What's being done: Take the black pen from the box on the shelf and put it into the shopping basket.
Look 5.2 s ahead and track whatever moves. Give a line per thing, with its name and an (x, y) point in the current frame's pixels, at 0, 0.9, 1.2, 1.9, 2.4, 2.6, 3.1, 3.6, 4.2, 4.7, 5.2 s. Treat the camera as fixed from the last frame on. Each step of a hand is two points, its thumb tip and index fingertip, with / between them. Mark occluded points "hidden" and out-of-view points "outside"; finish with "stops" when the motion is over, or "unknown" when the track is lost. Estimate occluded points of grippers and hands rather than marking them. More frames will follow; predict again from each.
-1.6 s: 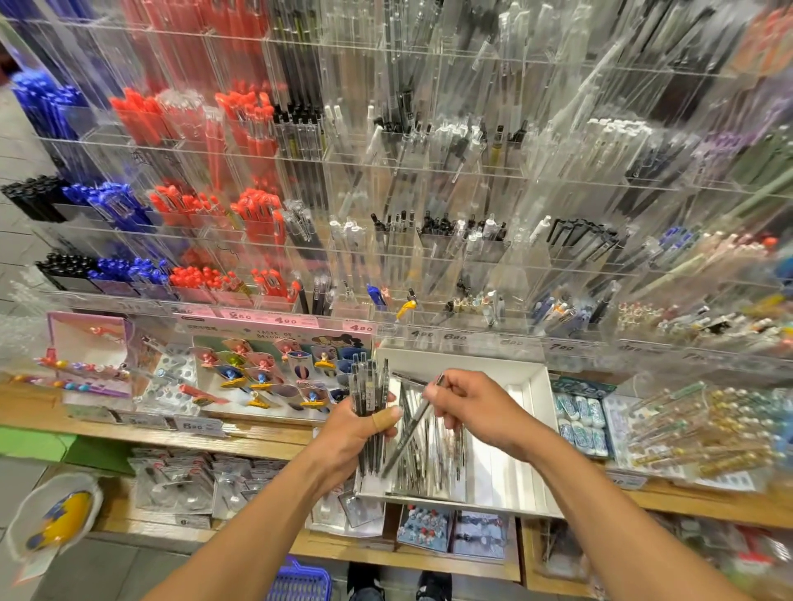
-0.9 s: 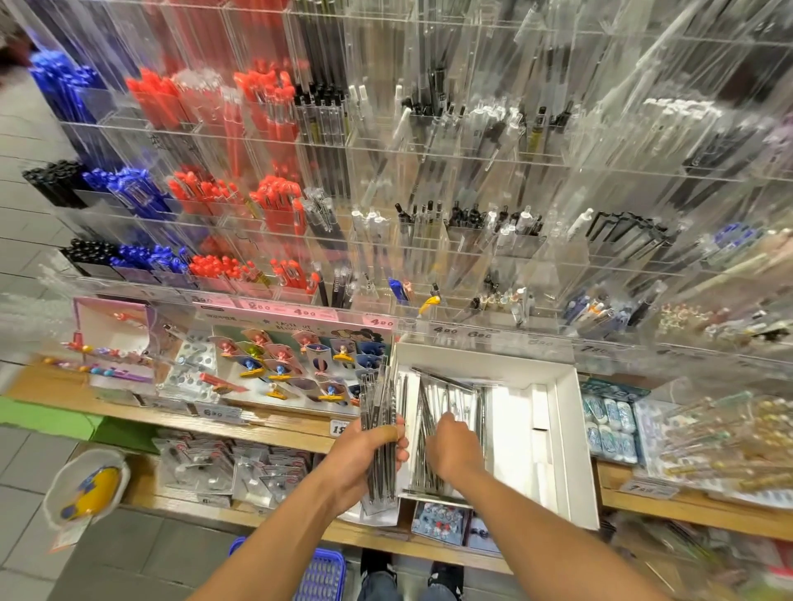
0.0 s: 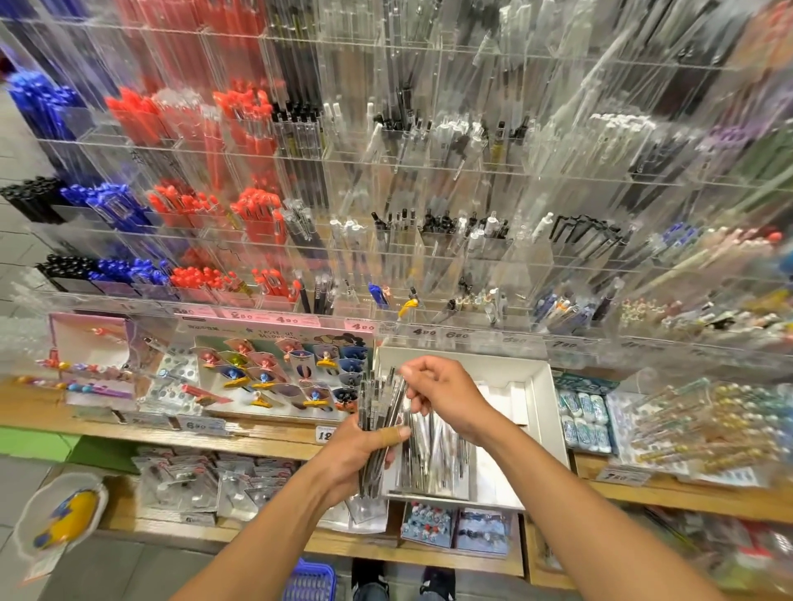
bunch of black pens: (374, 431) (362, 430) (363, 430) (384, 429) (367, 425) (368, 427) (379, 431) (353, 430) (357, 434) (339, 444) (324, 454)
black pen: hidden hidden (431, 413) (400, 439) hidden hidden hidden hidden hidden hidden hidden
black pen: hidden hidden hidden hidden (409, 479) (430, 447) (393, 437) hidden hidden hidden hidden
black pen: (425, 380) (425, 380) (425, 380) (425, 380) (425, 380) (425, 380) (425, 380) (418, 392) (375, 438) hidden hidden
left hand: (415, 436)/(402, 425) (391, 430)/(385, 427) (393, 434)/(382, 424) (419, 440)/(402, 417) (397, 434)/(389, 424) (398, 434)/(393, 423) (412, 431)/(401, 419) (382, 434)/(380, 434) (382, 415)/(385, 422) (365, 429)/(366, 427) (350, 439)/(350, 439)
right hand: (402, 368)/(401, 375) (414, 472)/(414, 475) (424, 440)/(431, 428) (428, 440)/(426, 443) (417, 480)/(417, 485) (424, 425)/(423, 429) (390, 396)/(392, 409) (447, 399)/(431, 381) (367, 427)/(376, 423) (395, 420)/(400, 413) (392, 424)/(402, 417)

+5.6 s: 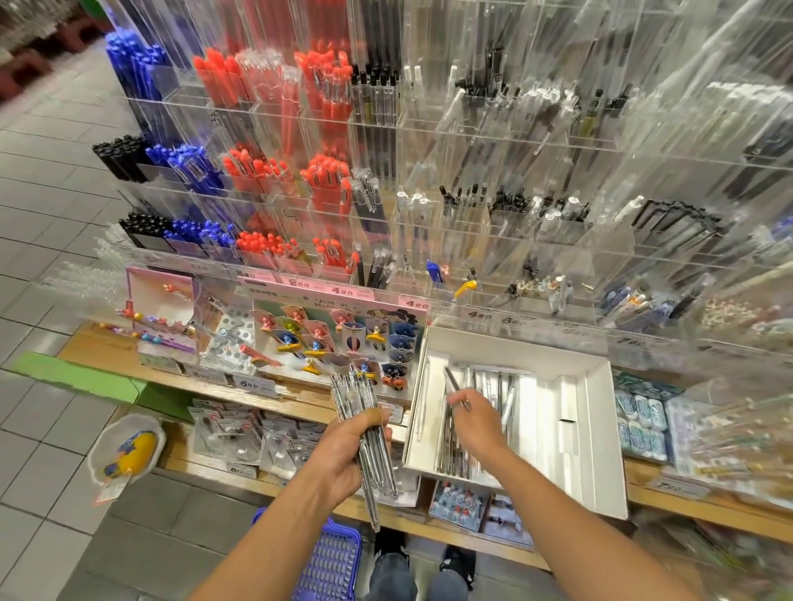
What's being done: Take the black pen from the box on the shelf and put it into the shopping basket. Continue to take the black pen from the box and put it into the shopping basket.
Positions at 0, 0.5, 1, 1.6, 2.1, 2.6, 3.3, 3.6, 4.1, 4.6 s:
bunch of black pens: (367, 431) (334, 482) outside outside (305, 569) (300, 552) (283, 566) (283, 566) hidden hidden
black pen: (458, 390) (439, 403) (297, 572) (280, 596) (316, 543) hidden hidden hidden hidden hidden
left hand: (394, 419)/(391, 420) (361, 452)/(363, 456) outside outside (310, 554)/(311, 561) (306, 546)/(298, 558) (290, 582)/(287, 580) outside (199, 553)/(224, 539) (380, 421)/(402, 423)
right hand: (457, 408)/(449, 398) (430, 378)/(418, 396) (264, 556)/(252, 571) (270, 598)/(268, 596) (309, 545)/(311, 540) (309, 541)/(306, 530) (298, 550)/(296, 554) (265, 544)/(264, 551) (311, 441)/(294, 461) (514, 406)/(501, 414)

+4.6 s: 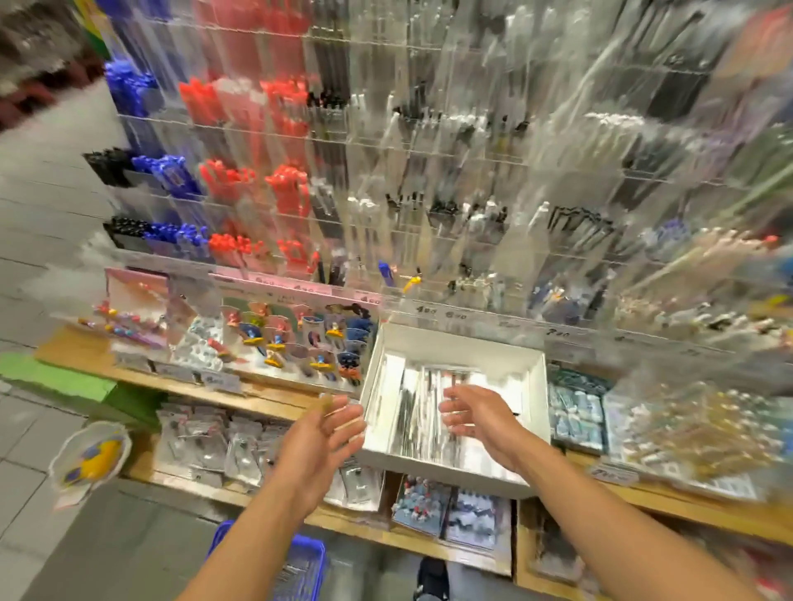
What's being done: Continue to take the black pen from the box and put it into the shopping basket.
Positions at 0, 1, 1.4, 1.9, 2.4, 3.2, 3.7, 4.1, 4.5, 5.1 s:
bunch of black pens: hidden hidden hidden (398, 378) (365, 386) (365, 384) (384, 368) (367, 390) (358, 382) (377, 368)
black pen: hidden hidden hidden hidden hidden (403, 422) (395, 384) hidden hidden hidden
left hand: (328, 398)/(349, 402) (378, 378)/(392, 384) (380, 373)/(392, 376) (398, 356)/(417, 375) (365, 354)/(386, 372) (366, 356)/(384, 371) (393, 350)/(402, 367) (374, 356)/(386, 369) (371, 363)/(380, 367) (391, 365)/(404, 368)
right hand: (453, 389)/(443, 397) (402, 445)/(405, 443) (417, 431)/(419, 432) (402, 355)/(405, 353) (419, 451)/(414, 449) (412, 448)/(409, 443) (404, 364)/(409, 378) (403, 421)/(405, 426) (404, 455)/(402, 449) (403, 374)/(405, 383)

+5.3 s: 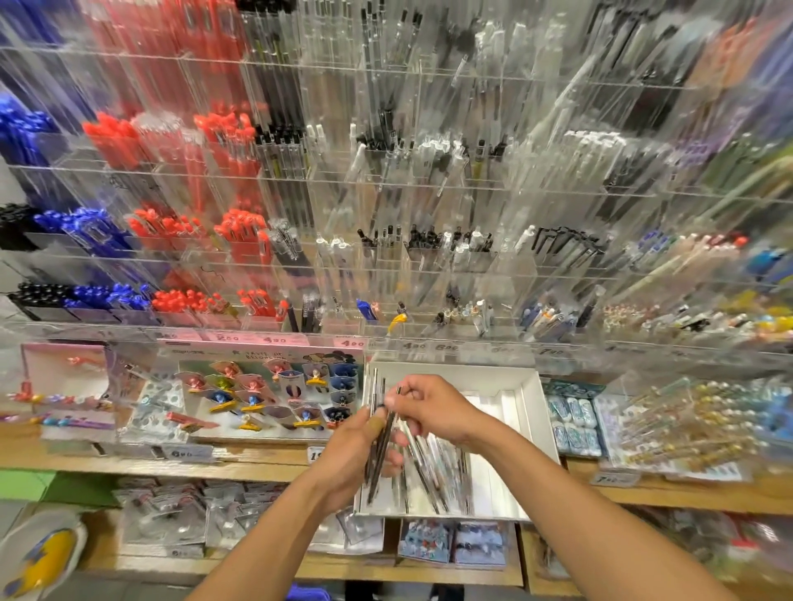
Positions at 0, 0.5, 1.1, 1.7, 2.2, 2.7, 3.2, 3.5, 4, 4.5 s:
bunch of black pens: (377, 440) (350, 447) (352, 448) (378, 434) (344, 453) (359, 441) (375, 446) (356, 449) (356, 447) (384, 438)
black pen: hidden hidden hidden hidden hidden (431, 480) (382, 443) hidden hidden hidden
left hand: (387, 409)/(403, 416) (370, 424)/(370, 434) (378, 433)/(370, 438) (420, 430)/(409, 432) (363, 425)/(367, 429) (388, 430)/(383, 430) (415, 435)/(400, 433) (386, 433)/(379, 438) (381, 431)/(378, 433) (426, 443)/(407, 431)
right hand: (385, 402)/(387, 406) (423, 493)/(417, 488) (424, 487)/(417, 483) (409, 414)/(411, 418) (433, 492)/(425, 490) (447, 461)/(443, 465) (409, 414)/(411, 424) (439, 493)/(439, 490) (435, 500)/(435, 502) (426, 409)/(432, 422)

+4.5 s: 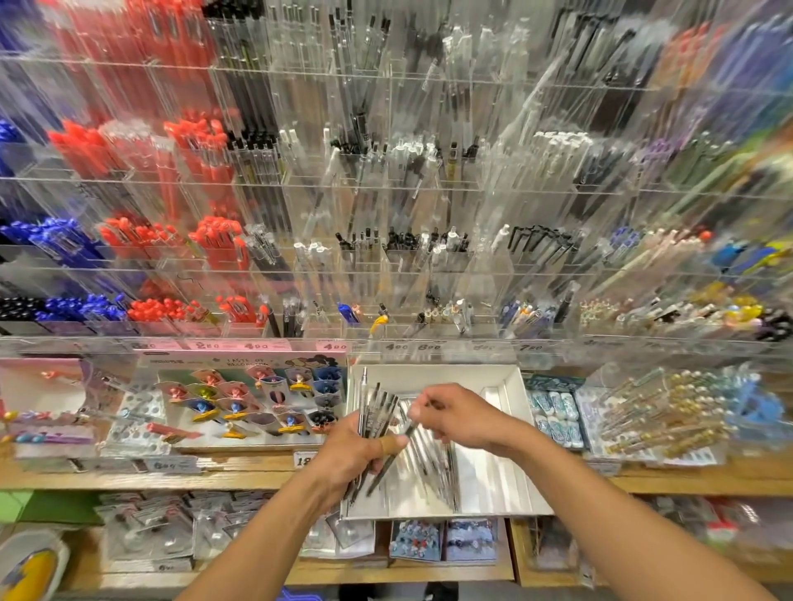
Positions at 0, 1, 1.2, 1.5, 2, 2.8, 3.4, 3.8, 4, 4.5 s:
black pen: hidden (448, 454) (452, 450) (446, 389) (388, 459) hidden hidden hidden hidden hidden
black pen: hidden hidden hidden hidden hidden hidden (444, 437) (397, 438) (387, 442) (389, 432)
left hand: (410, 443)/(392, 432) (388, 445)/(382, 440) (386, 446)/(384, 436) (389, 431)/(379, 432) (402, 419)/(397, 431) (381, 424)/(382, 426) (390, 432)/(379, 428) (415, 433)/(398, 418) (399, 425)/(399, 432) (406, 445)/(392, 434)
right hand: (409, 409)/(415, 421) (449, 437)/(450, 422) (451, 428)/(453, 427) (463, 395)/(471, 404) (390, 478)/(398, 463) (456, 466)/(444, 466) (456, 444)/(457, 441) (400, 393)/(409, 404) (388, 398)/(395, 405) (416, 382)/(413, 393)

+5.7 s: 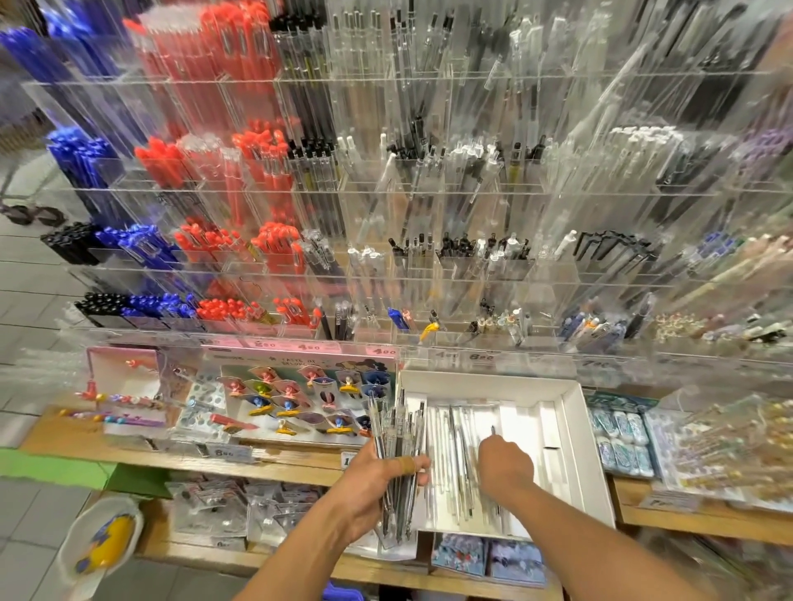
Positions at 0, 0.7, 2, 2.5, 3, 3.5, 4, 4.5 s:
bunch of black pens: (398, 468) (404, 474) (396, 451) (390, 456) (395, 454) (401, 455) (378, 465) (362, 478)
black pen: (496, 465) (495, 445) hidden hidden hidden hidden hidden hidden
black pen: hidden hidden hidden (466, 459) (446, 473) (424, 471) (400, 484) (385, 493)
left hand: (429, 471)/(408, 446) (436, 489)/(419, 464) (434, 469)/(411, 437) (424, 467)/(405, 441) (430, 468)/(411, 448) (439, 470)/(431, 452) (414, 476)/(405, 466) (394, 490)/(391, 479)
right hand: (501, 482)/(493, 471) (503, 457)/(506, 462) (481, 473)/(469, 468) (477, 482)/(466, 482) (465, 464)/(465, 470) (444, 422)/(444, 426) (459, 469)/(461, 478) (463, 476)/(457, 475)

